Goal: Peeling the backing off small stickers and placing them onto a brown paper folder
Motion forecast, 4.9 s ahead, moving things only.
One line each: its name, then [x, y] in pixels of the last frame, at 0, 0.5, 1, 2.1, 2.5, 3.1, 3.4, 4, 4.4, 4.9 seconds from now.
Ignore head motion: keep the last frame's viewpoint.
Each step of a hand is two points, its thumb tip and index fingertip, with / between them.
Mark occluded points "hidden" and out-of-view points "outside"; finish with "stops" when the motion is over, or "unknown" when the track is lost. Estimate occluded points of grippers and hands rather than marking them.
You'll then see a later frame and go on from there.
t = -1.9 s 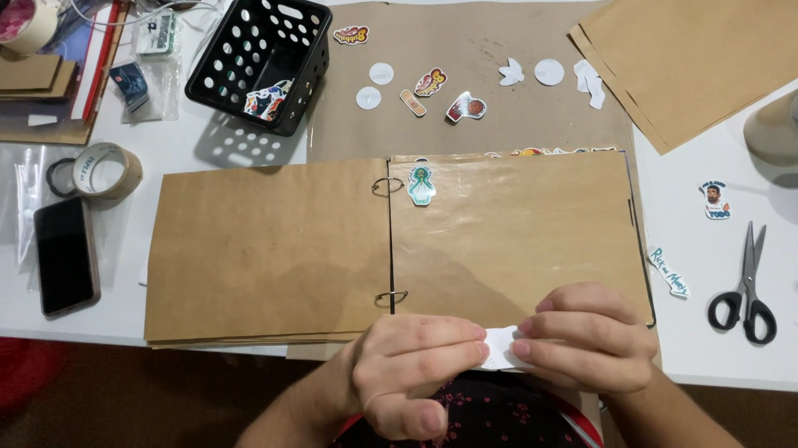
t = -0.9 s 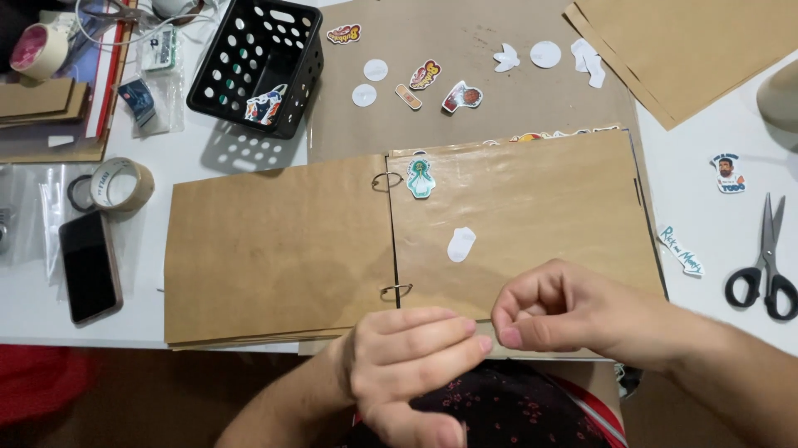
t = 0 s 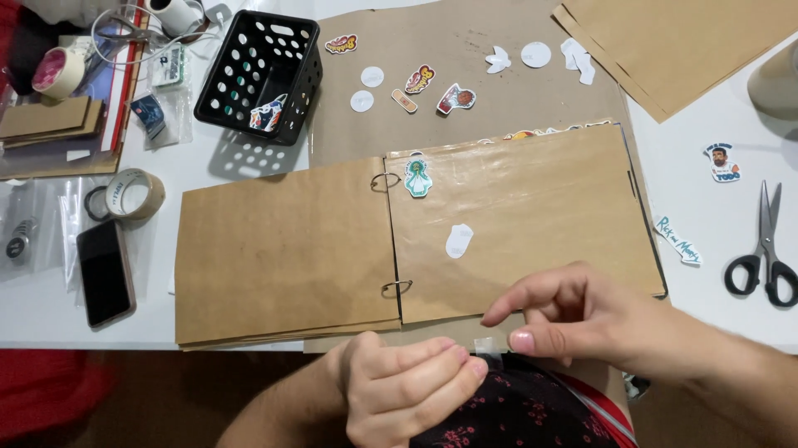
yellow Homer head sticker: [459, 240] [459, 240] [459, 240] [457, 237] [455, 235] [459, 282] [479, 300] [478, 298] [448, 247] [446, 161]
small piece of clear tape: [489, 347] [491, 329] [489, 319] hidden hidden hidden hidden hidden hidden hidden
left hand: [418, 447]/[473, 378] [473, 364]/[470, 330] [488, 319]/[448, 205] [356, 285]/[358, 249] [347, 293]/[341, 262] [447, 290]/[418, 252] [465, 300]/[443, 281] [466, 312]/[451, 311] [448, 264]/[403, 241] [434, 185]/[412, 122]
right hand: [513, 339]/[488, 328] [507, 340]/[505, 343] [508, 332]/[501, 317] [492, 268]/[459, 238] [485, 252]/[453, 226] [482, 272]/[476, 270] [502, 294]/[493, 295] [495, 305]/[491, 299] [466, 249]/[462, 250] [455, 157]/[457, 140]

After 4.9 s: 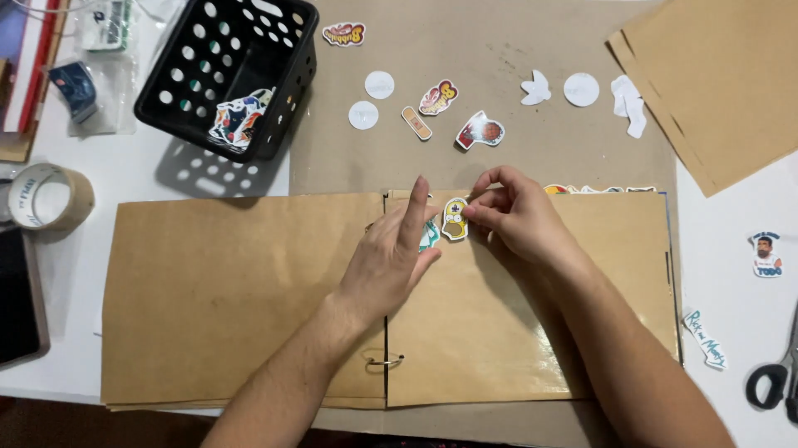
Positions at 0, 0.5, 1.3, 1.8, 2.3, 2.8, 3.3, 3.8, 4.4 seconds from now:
blue Adidas logo sticker: [536, 88] [536, 88] [536, 88] [539, 90] [521, 176] [504, 210] [492, 216] stops
left hand: [437, 247]/[423, 180] [428, 246]/[429, 196] [413, 249]/[446, 203] [422, 242]/[412, 186] [447, 258]/[441, 196] [461, 266]/[467, 204] [465, 266]/[473, 204] stops
right hand: [466, 215]/[471, 192] [467, 219]/[475, 200] [460, 237]/[453, 237] [545, 125]/[542, 99] [531, 177]/[530, 178] [506, 211]/[508, 199] [503, 211]/[504, 203] stops

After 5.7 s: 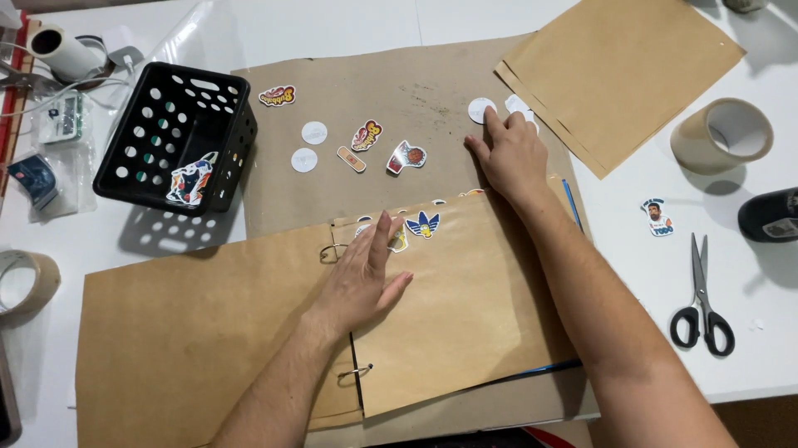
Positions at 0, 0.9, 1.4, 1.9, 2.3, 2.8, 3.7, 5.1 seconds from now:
round green sticker: [481, 111] [461, 205] [454, 220] stops
slim Bart Simpson sticker: [522, 111] [522, 111] [522, 111] [522, 111] [522, 111] [522, 111] [493, 175] [487, 247]
Bart Simpson sticker with blue shorts: [514, 105] [514, 105] [514, 105] [514, 105] [514, 105] [514, 105] [483, 164] [409, 260]
left hand: [408, 274]/[386, 210] [406, 274]/[385, 208] [404, 275]/[383, 209] [404, 276]/[384, 211] [405, 274]/[385, 210] [405, 278]/[385, 214] [405, 270]/[357, 205] [409, 266]/[393, 219]
right hand: [471, 136]/[488, 113] [469, 201]/[466, 189] [461, 214]/[459, 175] [462, 213]/[454, 175] [463, 222]/[455, 209] [523, 155]/[514, 138] [509, 194]/[508, 183] [512, 248]/[507, 230]

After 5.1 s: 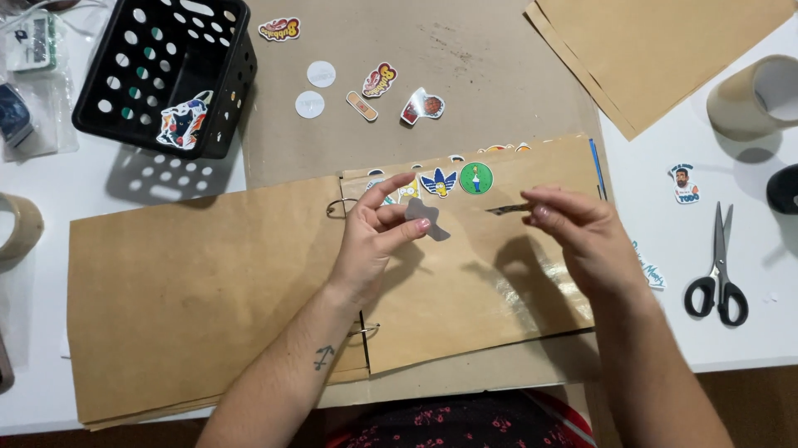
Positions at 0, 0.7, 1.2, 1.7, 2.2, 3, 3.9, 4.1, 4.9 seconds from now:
slim Bart Simpson sticker: [511, 208] [508, 179] [507, 181] [503, 177] stops
Bart Simpson sticker with blue shorts: [426, 219] [422, 217] [419, 212] [419, 212] [421, 213] [438, 248] [472, 283] [526, 204] [530, 181]
left hand: [428, 225]/[412, 174] [425, 221]/[408, 172] [421, 215]/[409, 174] [421, 215]/[406, 174] [422, 215]/[406, 174] [441, 247]/[409, 173] [445, 257]/[446, 225] [443, 238]/[436, 200] [451, 293]/[458, 206]
right hand: [538, 211]/[533, 192] [512, 168]/[523, 131] [511, 167]/[526, 129] [506, 164]/[523, 125] [504, 163]/[525, 120] [499, 171]/[514, 138] [481, 280]/[482, 275] [527, 215]/[533, 174] [538, 172]/[550, 150]

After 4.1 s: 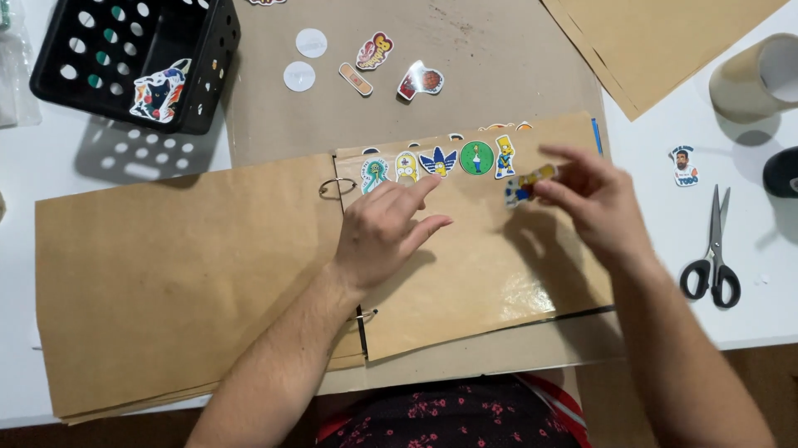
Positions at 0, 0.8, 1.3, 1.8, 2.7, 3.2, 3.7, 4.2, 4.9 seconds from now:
Bart Simpson sticker with blue shorts: [529, 185] [532, 164] [534, 163] [534, 164] [531, 154] stops
left hand: [444, 220]/[438, 179] [450, 277]/[459, 187] [456, 268]/[458, 190] [458, 265]/[460, 189] [457, 271]/[462, 177] [434, 246]/[442, 190] [314, 295]/[314, 290] [422, 325]/[426, 279] [399, 333]/[363, 287]
right hand: [529, 196]/[536, 154] [540, 153]/[553, 129] [541, 160]/[553, 126] [540, 159]/[554, 123] [513, 189]/[508, 165] [688, 245]/[699, 226] [665, 163]/[684, 153] [538, 233]/[539, 212] [350, 184]/[339, 163]

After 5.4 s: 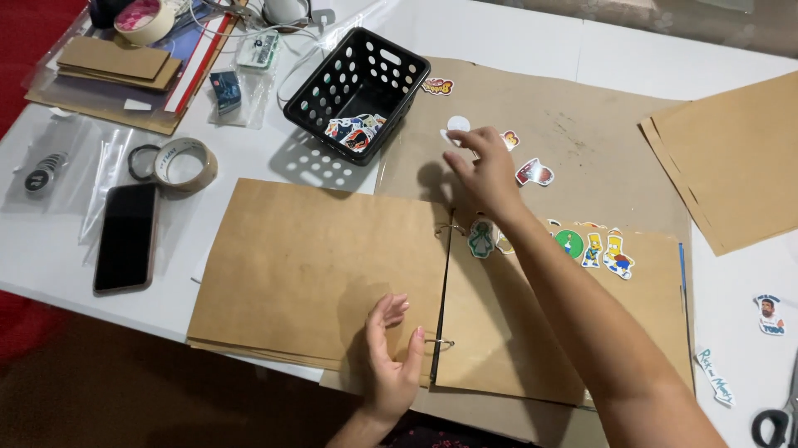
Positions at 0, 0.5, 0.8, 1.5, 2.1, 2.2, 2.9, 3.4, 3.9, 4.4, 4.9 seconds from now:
round dark sticker with white back: [450, 137] [513, 201] [502, 315] [498, 368] [493, 310] [479, 250] [425, 186] stops
black perforated plastic basket: [357, 95] [357, 95] [357, 95] [357, 95] [357, 95] [357, 95] [359, 99] [383, 99] [683, 112] [689, 120] [613, 91]
pile of assorted stickers: [354, 131] [354, 131] [354, 131] [354, 131] [354, 131] [354, 131] [356, 135] [381, 138] [489, 159] [631, 186] [631, 186]
left hand: [417, 333]/[390, 297] [419, 335]/[393, 300] [436, 340]/[415, 304] [456, 357]/[428, 308] [460, 357]/[437, 312] [454, 350]/[428, 307] [433, 346]/[412, 311] [427, 345]/[406, 309] stops
right hand: [452, 155]/[452, 144] [525, 210]/[515, 191] [515, 323]/[526, 301] [508, 372]/[511, 365] [502, 315]/[501, 315] [488, 256]/[484, 260] [404, 118]/[416, 131] [423, 120]/[430, 119] [672, 177]/[685, 178] [703, 183]/[719, 194] [631, 153]/[638, 154]

